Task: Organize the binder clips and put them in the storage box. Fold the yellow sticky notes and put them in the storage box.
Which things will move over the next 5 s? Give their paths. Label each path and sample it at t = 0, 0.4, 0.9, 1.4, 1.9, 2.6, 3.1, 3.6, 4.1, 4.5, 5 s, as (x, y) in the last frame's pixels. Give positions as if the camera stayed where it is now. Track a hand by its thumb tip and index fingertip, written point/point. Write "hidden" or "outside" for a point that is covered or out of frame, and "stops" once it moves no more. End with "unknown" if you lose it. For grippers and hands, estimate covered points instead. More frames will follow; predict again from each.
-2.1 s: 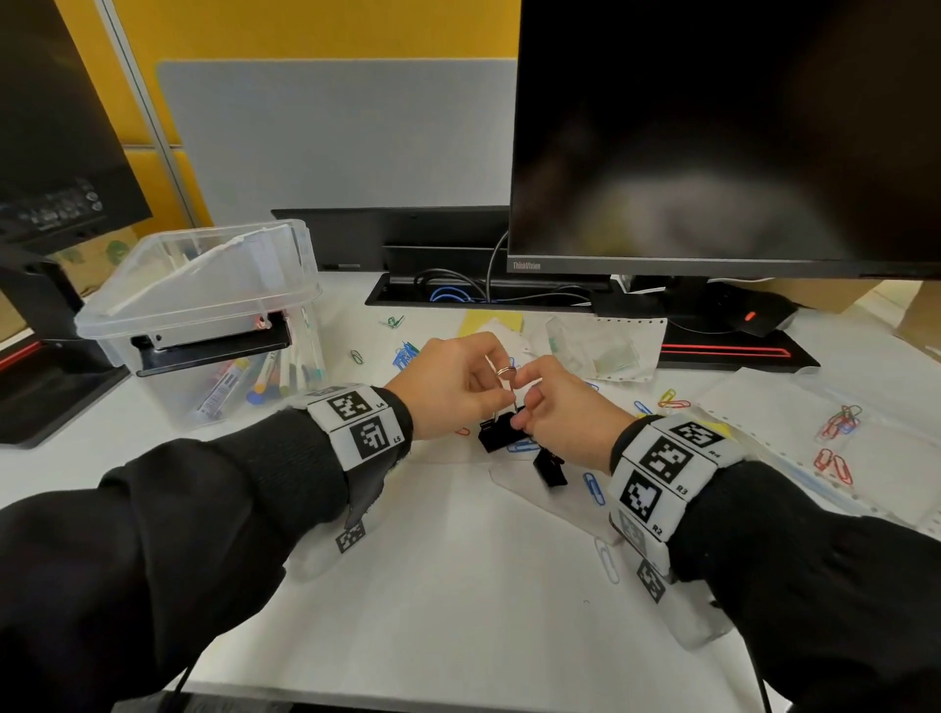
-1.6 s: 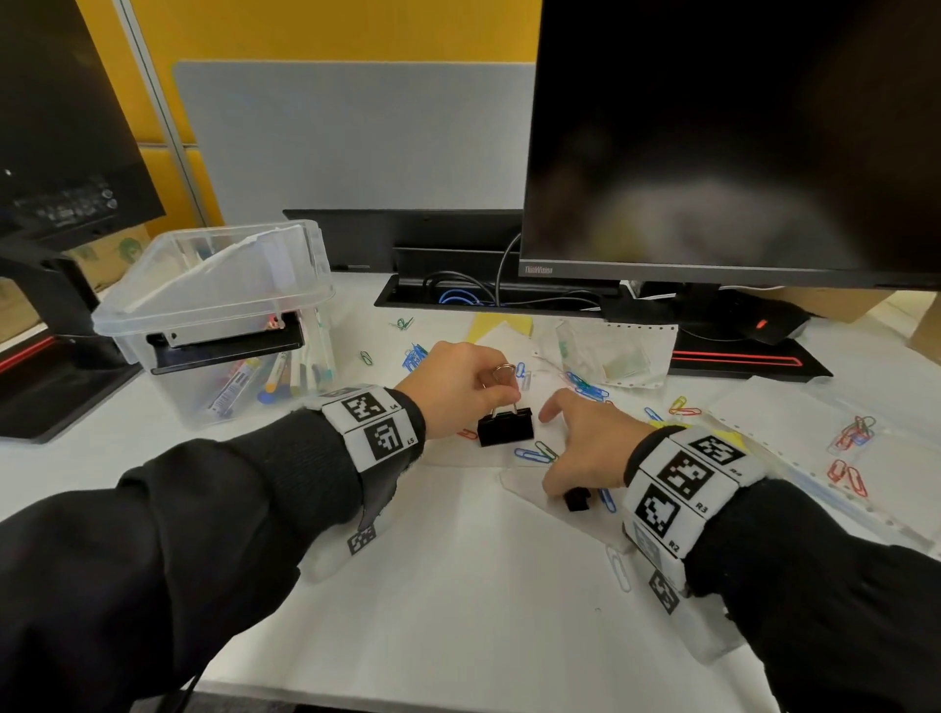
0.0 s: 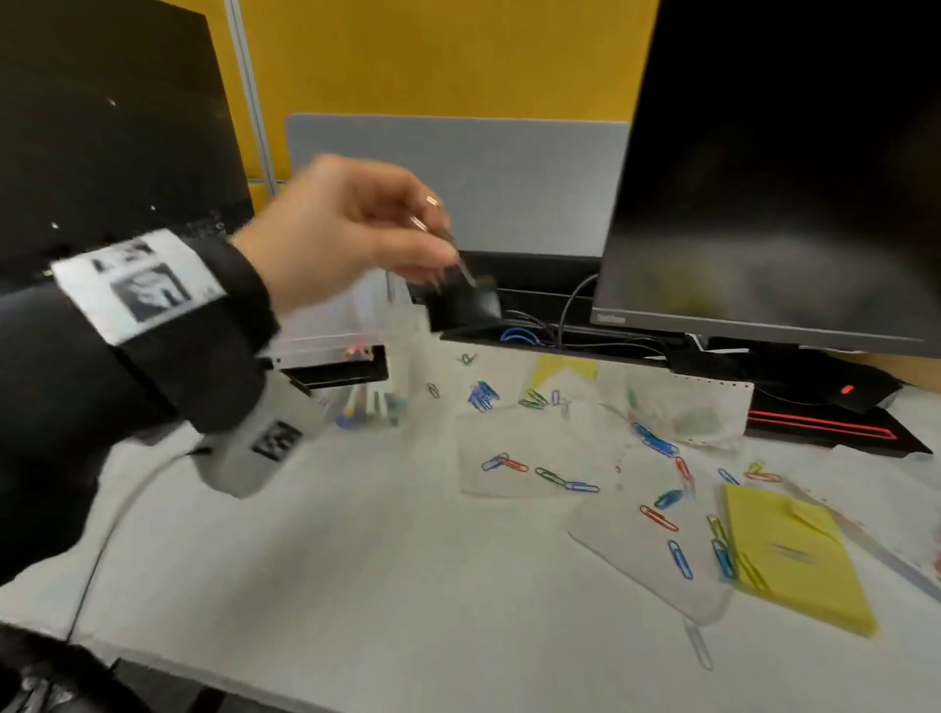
clear plastic storage box: (346, 360) (346, 360) hidden hidden hidden (297, 374) stops
large yellow sticky note pad: (794, 556) (794, 556) (794, 556) (794, 556) (794, 556) (794, 556) (771, 550) (756, 525) (745, 502) (733, 496) (724, 495)
yellow sticky note pad: (563, 369) (563, 369) (563, 369) (563, 369) (563, 369) (563, 369) (563, 369) (563, 369) (563, 369) (587, 375) (600, 381)

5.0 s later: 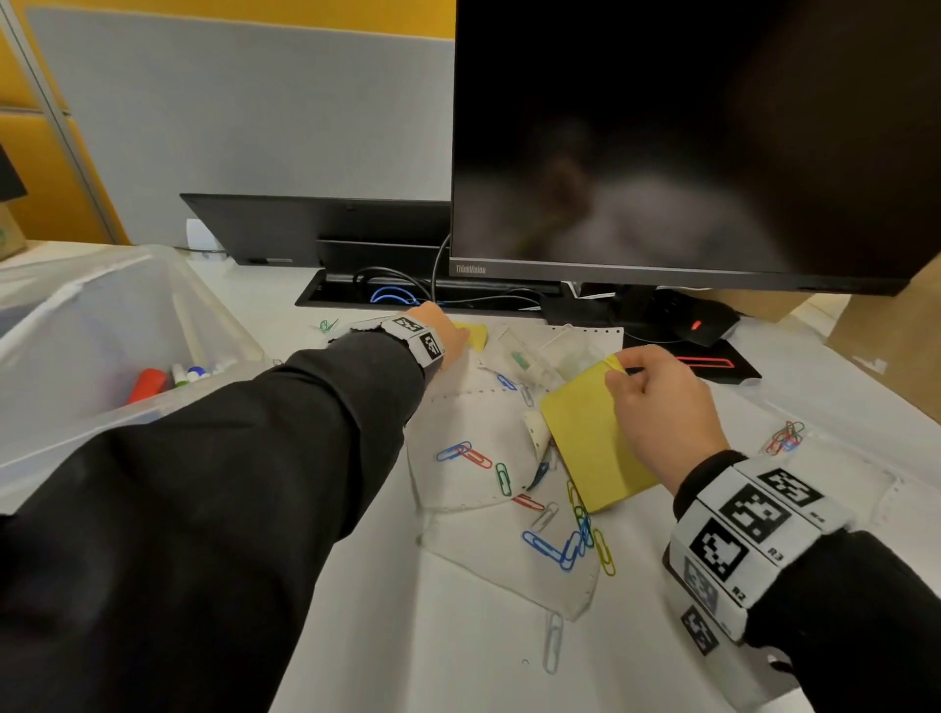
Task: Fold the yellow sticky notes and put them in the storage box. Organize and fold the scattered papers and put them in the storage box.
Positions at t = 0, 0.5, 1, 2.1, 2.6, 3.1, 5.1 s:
large yellow sticky note pad: (595, 437) (610, 409) (585, 375) (497, 422) hidden hidden outside
yellow sticky note pad: (473, 337) (477, 331) (430, 259) (532, 352) hidden hidden outside
left hand: (469, 332)/(425, 313) (498, 352)/(460, 331) (422, 252)/(405, 242) (516, 417)/(519, 355) unknown
right hand: (611, 366)/(610, 354) (641, 348)/(641, 322) (635, 334)/(619, 314) (523, 406)/(544, 378) unknown

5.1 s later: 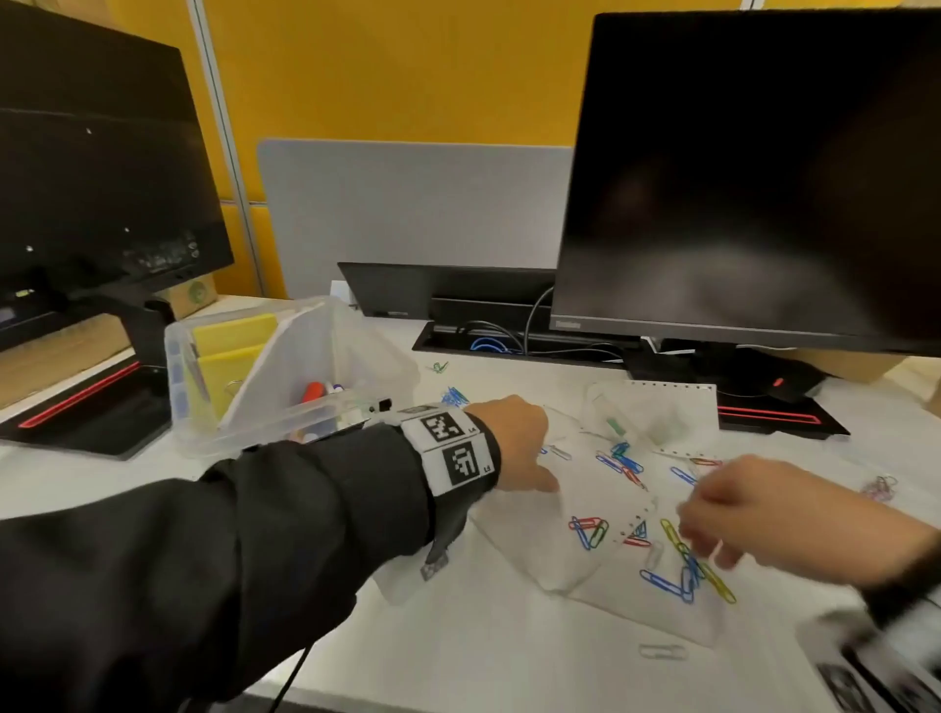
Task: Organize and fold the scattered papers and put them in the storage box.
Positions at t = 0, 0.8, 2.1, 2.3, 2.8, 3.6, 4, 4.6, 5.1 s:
white punched paper sheet: hidden (512, 472) (545, 426) (563, 410) (646, 411) (575, 376) (581, 378) (579, 390) (606, 369)
white punched paper sheet: (654, 588) (632, 526) (645, 427) (654, 427) hidden hidden hidden hidden hidden
white punched paper sheet: (665, 415) (665, 415) (665, 415) (665, 415) (665, 415) (665, 415) (679, 394) (681, 367) (695, 367)

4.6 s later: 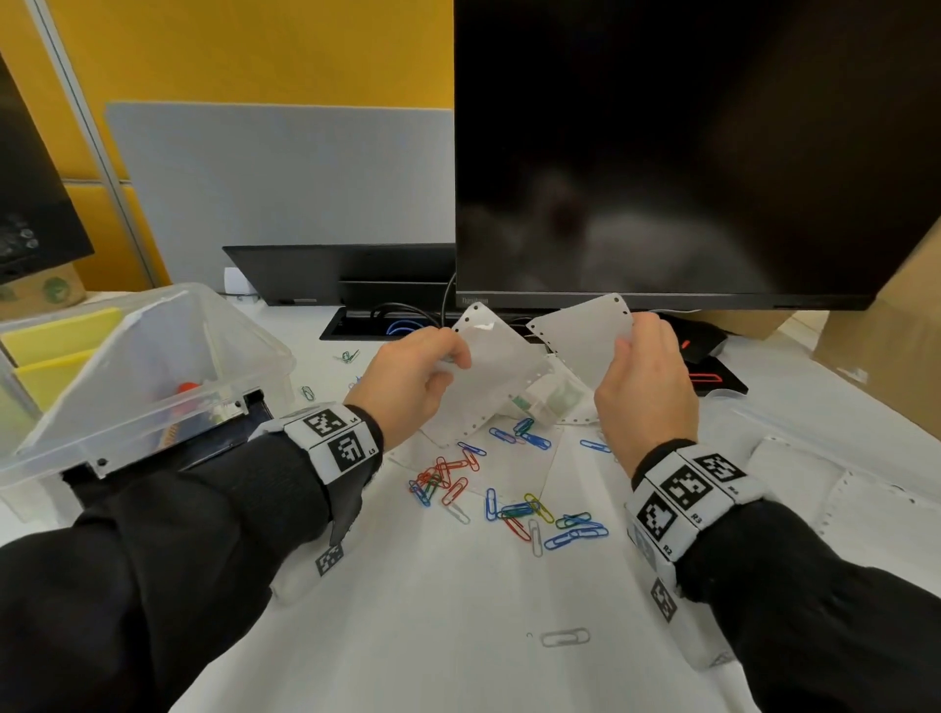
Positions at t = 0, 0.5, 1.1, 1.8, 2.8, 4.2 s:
white punched paper sheet: (482, 370) (502, 346) (541, 369) (583, 362) (585, 373) hidden
white punched paper sheet: hidden (478, 448) (463, 442) (449, 437) (480, 306) hidden
white punched paper sheet: (868, 522) (868, 522) (868, 522) (868, 522) (868, 522) (841, 488)
left hand: (450, 365)/(464, 350) (440, 345)/(457, 349) (483, 335)/(502, 337) (412, 430)/(379, 418) (458, 245)/(467, 249) (480, 343)/(440, 292)
right hand: (625, 334)/(619, 328) (622, 347)/(638, 300) (564, 344)/(610, 282) (617, 366)/(648, 253) (607, 369)/(662, 283) (710, 496)/(726, 479)

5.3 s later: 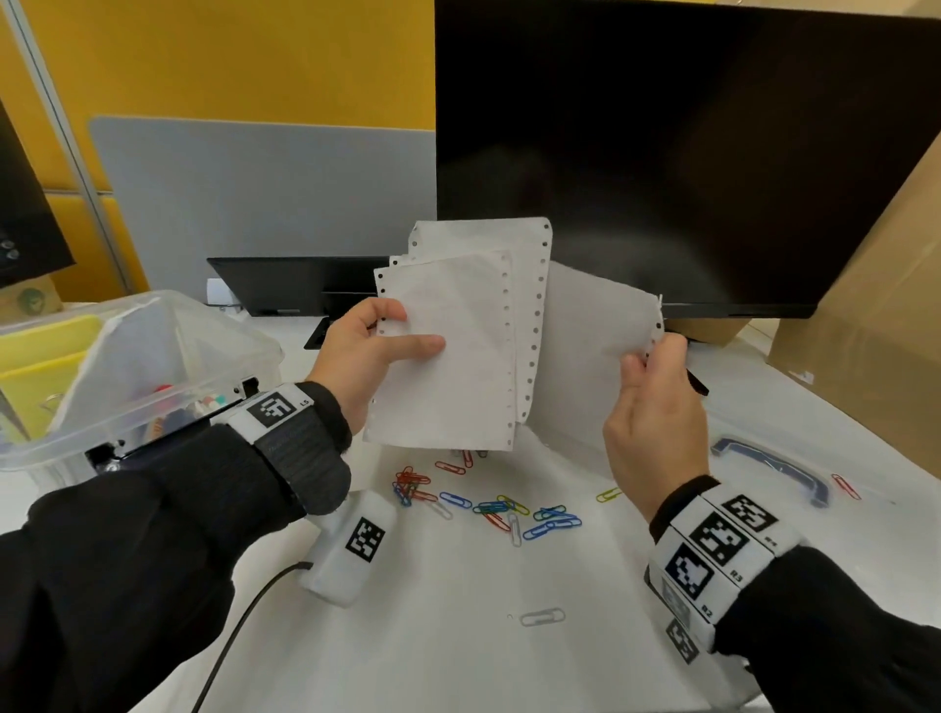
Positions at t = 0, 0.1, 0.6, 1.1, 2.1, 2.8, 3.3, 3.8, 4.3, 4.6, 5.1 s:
white punched paper sheet: (595, 360) (592, 360) (589, 355) (563, 337) hidden hidden hidden hidden hidden hidden hidden
white punched paper sheet: hidden hidden hidden hidden (533, 392) (558, 335) hidden hidden hidden hidden hidden
stack of white punched papers: (456, 338) (456, 338) (496, 370) (456, 342) (362, 334) (440, 348) (477, 340) (464, 405) (466, 421) (459, 417) (446, 413)
left hand: (439, 342)/(413, 311) (435, 339)/(393, 298) (481, 364)/(476, 330) (443, 345)/(448, 332) (355, 317)/(331, 295) (423, 344)/(419, 305) (448, 326)/(445, 289) (458, 322)/(446, 302) (443, 318)/(459, 312) (461, 432)/(463, 374) (457, 429)/(439, 386)
right hand: (624, 350)/(628, 357) (615, 350)/(618, 361) (565, 362)/(567, 359) (601, 375)/(590, 356) (574, 399)/(599, 391) (607, 342)/(604, 339) (578, 321)/(563, 304) (474, 393)/(509, 331) (488, 391)/(513, 328) (499, 408)/(498, 367) (505, 418)/(493, 383)

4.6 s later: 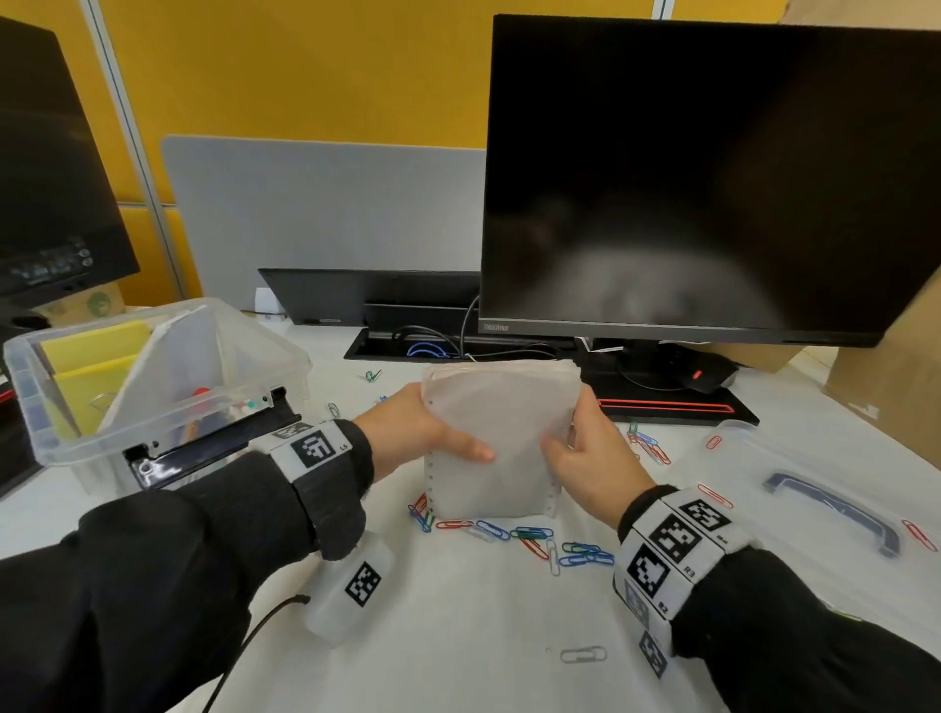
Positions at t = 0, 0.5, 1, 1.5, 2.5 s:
left hand: (504, 454)/(506, 394) (498, 451)/(479, 405) unknown

